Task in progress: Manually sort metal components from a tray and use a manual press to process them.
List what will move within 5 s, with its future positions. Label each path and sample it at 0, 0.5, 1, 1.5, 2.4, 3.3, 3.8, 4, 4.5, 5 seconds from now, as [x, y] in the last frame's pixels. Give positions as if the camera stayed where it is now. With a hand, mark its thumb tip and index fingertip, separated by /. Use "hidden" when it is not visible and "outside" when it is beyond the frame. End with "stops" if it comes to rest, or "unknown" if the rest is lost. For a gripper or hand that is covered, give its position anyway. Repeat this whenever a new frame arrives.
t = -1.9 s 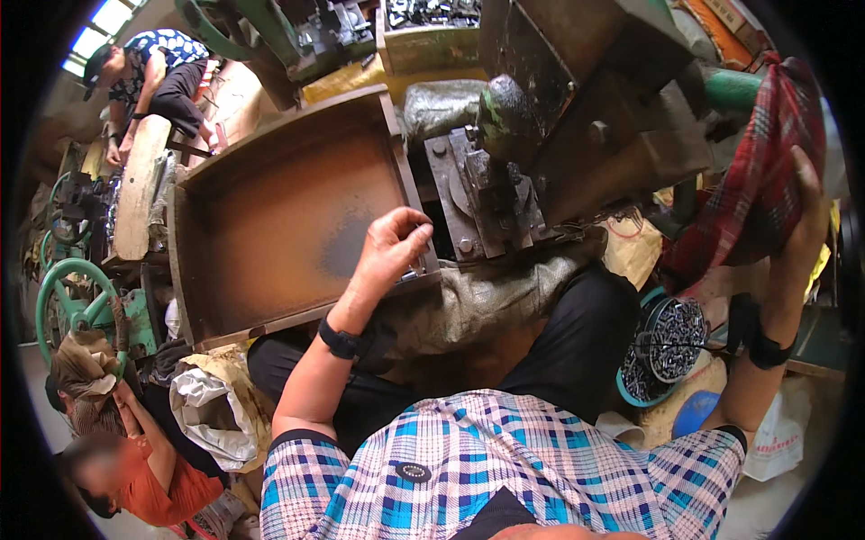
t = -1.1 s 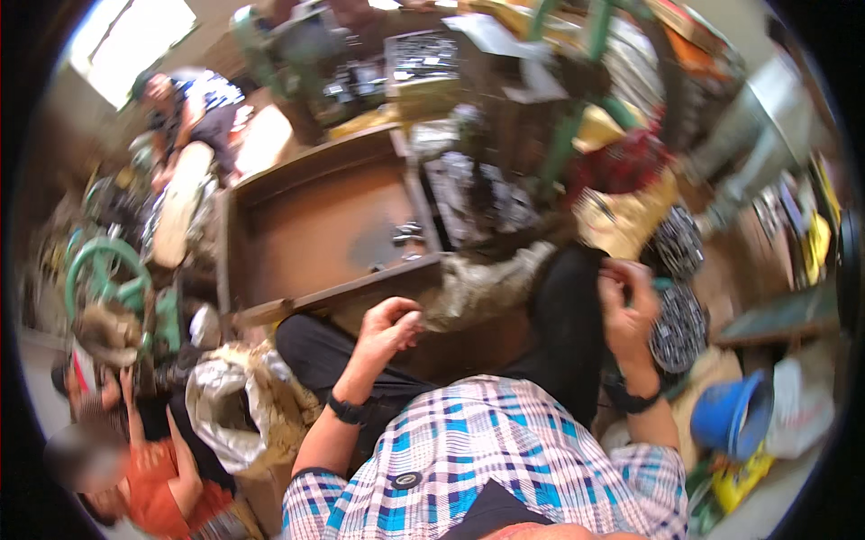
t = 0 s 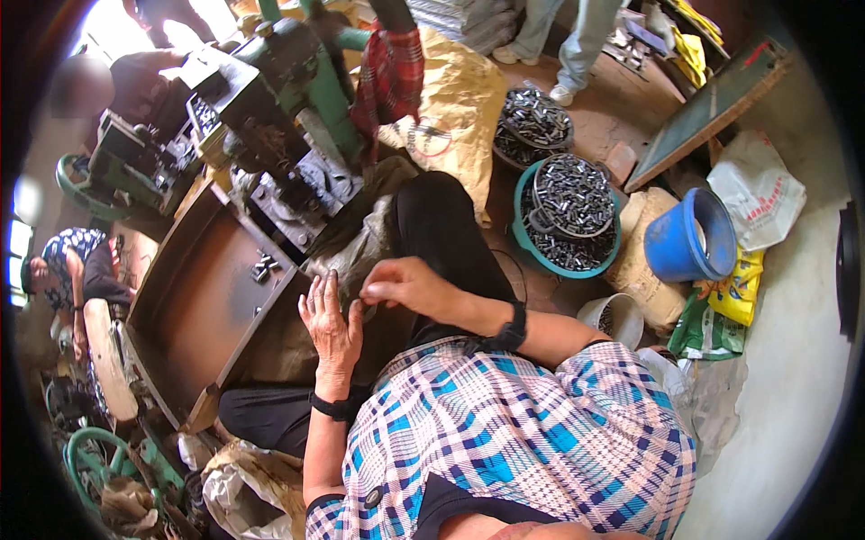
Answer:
steel pot with two handles: [573, 197] [573, 197] [573, 197] [573, 197] [572, 196] [592, 205] [573, 200] [529, 188] [250, 380] [224, 407]
pile of short metal sleeves: [573, 194] [573, 194] [573, 194] [573, 194] [572, 195] [592, 204] [573, 200] [530, 188] [254, 377] [228, 405]
left hand: [356, 302]/[331, 274] [359, 305]/[347, 278] [469, 243]/[472, 212] [538, 216]/[514, 218] [538, 226]/[531, 226] [542, 178]/[541, 182] [485, 161]/[494, 166] [398, 172]/[411, 175] [203, 426]/[207, 422] [201, 458]/[208, 451]
right hand: [370, 290]/[366, 294] [486, 274]/[483, 279] [563, 295]/[562, 301] [621, 192]/[620, 198] [604, 169]/[603, 174] [643, 222]/[642, 232] [653, 215]/[653, 225] [642, 178]/[645, 192] [342, 256]/[341, 265] [270, 289]/[266, 296]

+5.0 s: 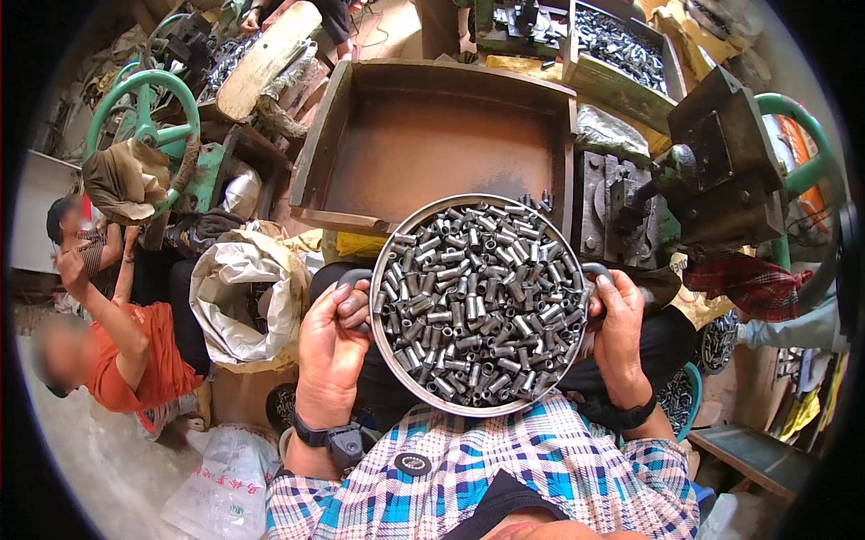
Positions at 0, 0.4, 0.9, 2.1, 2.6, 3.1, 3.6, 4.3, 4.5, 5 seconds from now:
steel pot with two handles: [477, 305] [476, 285] [471, 254] [474, 226] [486, 234] [491, 234] [497, 247] [508, 281] [504, 292] [636, 368]
pile of short metal sleeves: [477, 304] [478, 290] [475, 253] [457, 159] [460, 158] [461, 147] [473, 146] stops
left hand: [344, 283]/[359, 283] [331, 258]/[351, 251] [313, 226]/[333, 217] [320, 209]/[339, 191] [326, 209]/[349, 191] [331, 206]/[354, 188] [334, 235]/[357, 215] [370, 269]/[374, 269] [374, 268]/[375, 273] [553, 288]/[550, 303]
right hand: [601, 276]/[591, 274] [607, 251]/[593, 234] [599, 196]/[584, 185] [590, 138]/[575, 138] [605, 152]/[588, 151] [613, 157]/[595, 155] [623, 188]/[606, 173] [613, 232]/[605, 224] [604, 265]/[599, 261] [693, 392]/[692, 387]

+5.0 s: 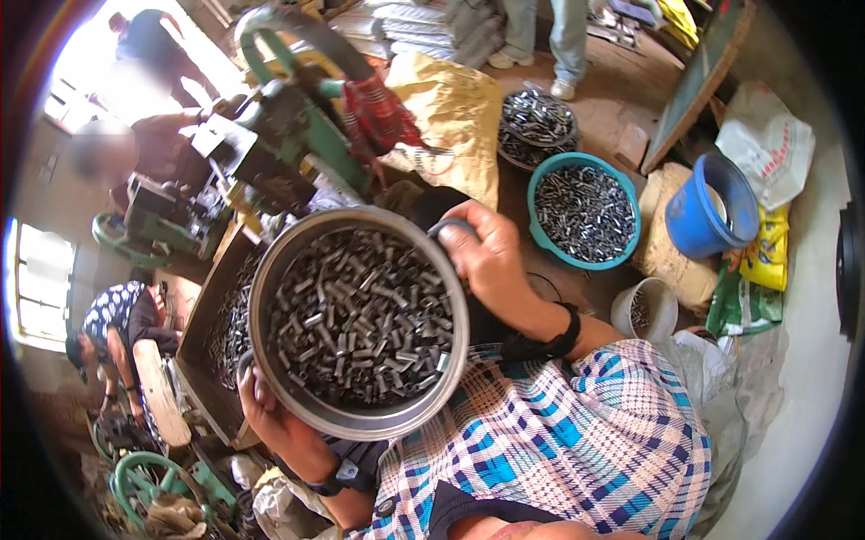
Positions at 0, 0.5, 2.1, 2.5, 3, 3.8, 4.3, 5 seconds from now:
steel pot with two handles: [358, 321] [567, 211] [568, 196] hidden hidden hidden hidden hidden
pile of short metal sleeves: [236, 324] [236, 324] [236, 324] [236, 324] [258, 343] [239, 353] [267, 351] [263, 352]
left hand: [253, 373]/[257, 380] [492, 188]/[488, 181] [409, 268]/[413, 257] [366, 323]/[364, 312] [371, 335]/[368, 330] [395, 333]/[397, 320] [396, 329]/[395, 323] [398, 326]/[396, 317]
right hand: [450, 234]/[445, 235] [641, 219]/[639, 216] [555, 225]/[556, 229] [292, 296]/[280, 281] [253, 319]/[239, 294] [254, 400]/[234, 388] [231, 337]/[220, 315] [241, 336]/[226, 322]

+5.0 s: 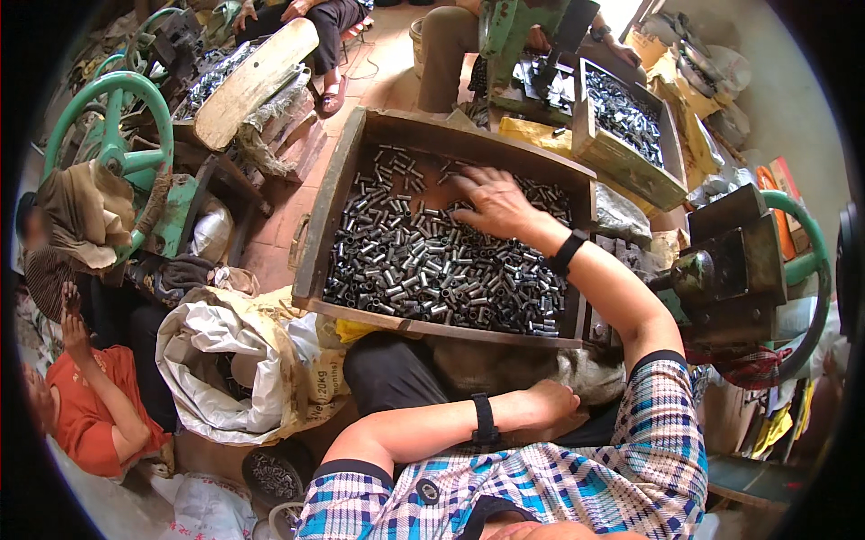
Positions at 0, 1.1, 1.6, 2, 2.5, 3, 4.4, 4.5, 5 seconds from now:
pile of short metal sleeves: [446, 261] [445, 262] [445, 261] [439, 264] [432, 264] [431, 266] [480, 268] stops
left hand: [562, 417]/[563, 406] [553, 410]/[556, 404] [549, 409]/[556, 402] [561, 406]/[560, 403] [564, 418]/[560, 410] [568, 419]/[567, 407] [538, 385]/[542, 378] [540, 385]/[543, 378] [588, 428]/[595, 417]
right hand: [454, 219]/[455, 181] [507, 229]/[515, 192] [529, 275]/[536, 248] [488, 226]/[502, 205] [376, 194]/[397, 160] [358, 206]/[372, 169] [603, 420]/[604, 418] [622, 433]/[625, 429] [642, 453]/[646, 447]

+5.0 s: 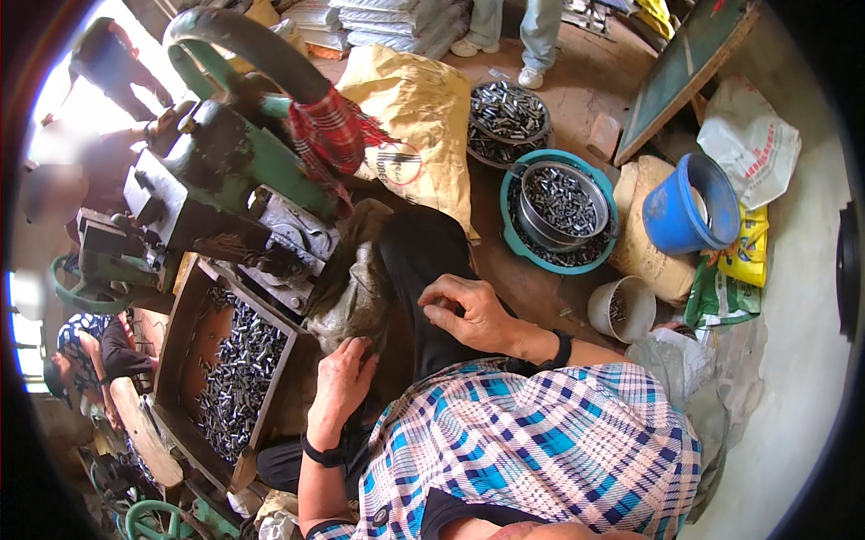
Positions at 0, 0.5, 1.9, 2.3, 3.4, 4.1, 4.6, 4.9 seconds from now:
left hand: [375, 358]/[370, 344] [436, 366]/[439, 348] [606, 424]/[624, 395] [622, 391]/[624, 381] [644, 500]/[665, 489] [625, 486]/[649, 484] [614, 403]/[642, 399] [550, 298]/[557, 251]
right hand: [430, 311]/[428, 301] [443, 298]/[443, 290] [402, 298]/[402, 288] [374, 311]/[376, 301] [319, 365]/[315, 357] [331, 368]/[331, 359] [338, 357]/[338, 349] [380, 336]/[379, 326]

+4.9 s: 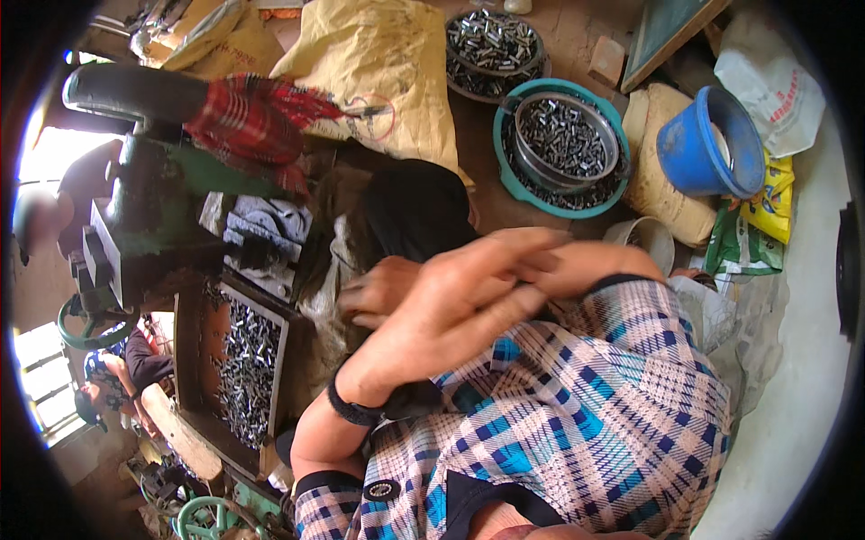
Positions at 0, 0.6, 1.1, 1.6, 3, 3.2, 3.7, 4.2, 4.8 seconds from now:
gray basket of long metal tubes: [492, 45] [492, 45] [492, 50] [490, 44] [489, 53] [497, 64] [531, 63] [486, 147] [270, 391]
left hand: [538, 302]/[548, 235] [452, 98]/[451, 100] [453, 105]/[453, 107] [450, 114]/[453, 116] [451, 87]/[448, 98] [447, 77]/[458, 82] [474, 80]/[475, 63] [427, 212]/[401, 153] [293, 440]/[269, 415]
right hand: [363, 325]/[361, 313] [548, 60]/[548, 64] [524, 69]/[521, 68] [512, 66]/[514, 69] [516, 88]/[517, 89] [535, 104]/[534, 105] [580, 125]/[572, 121] [599, 217]/[599, 196] [342, 384]/[349, 382]

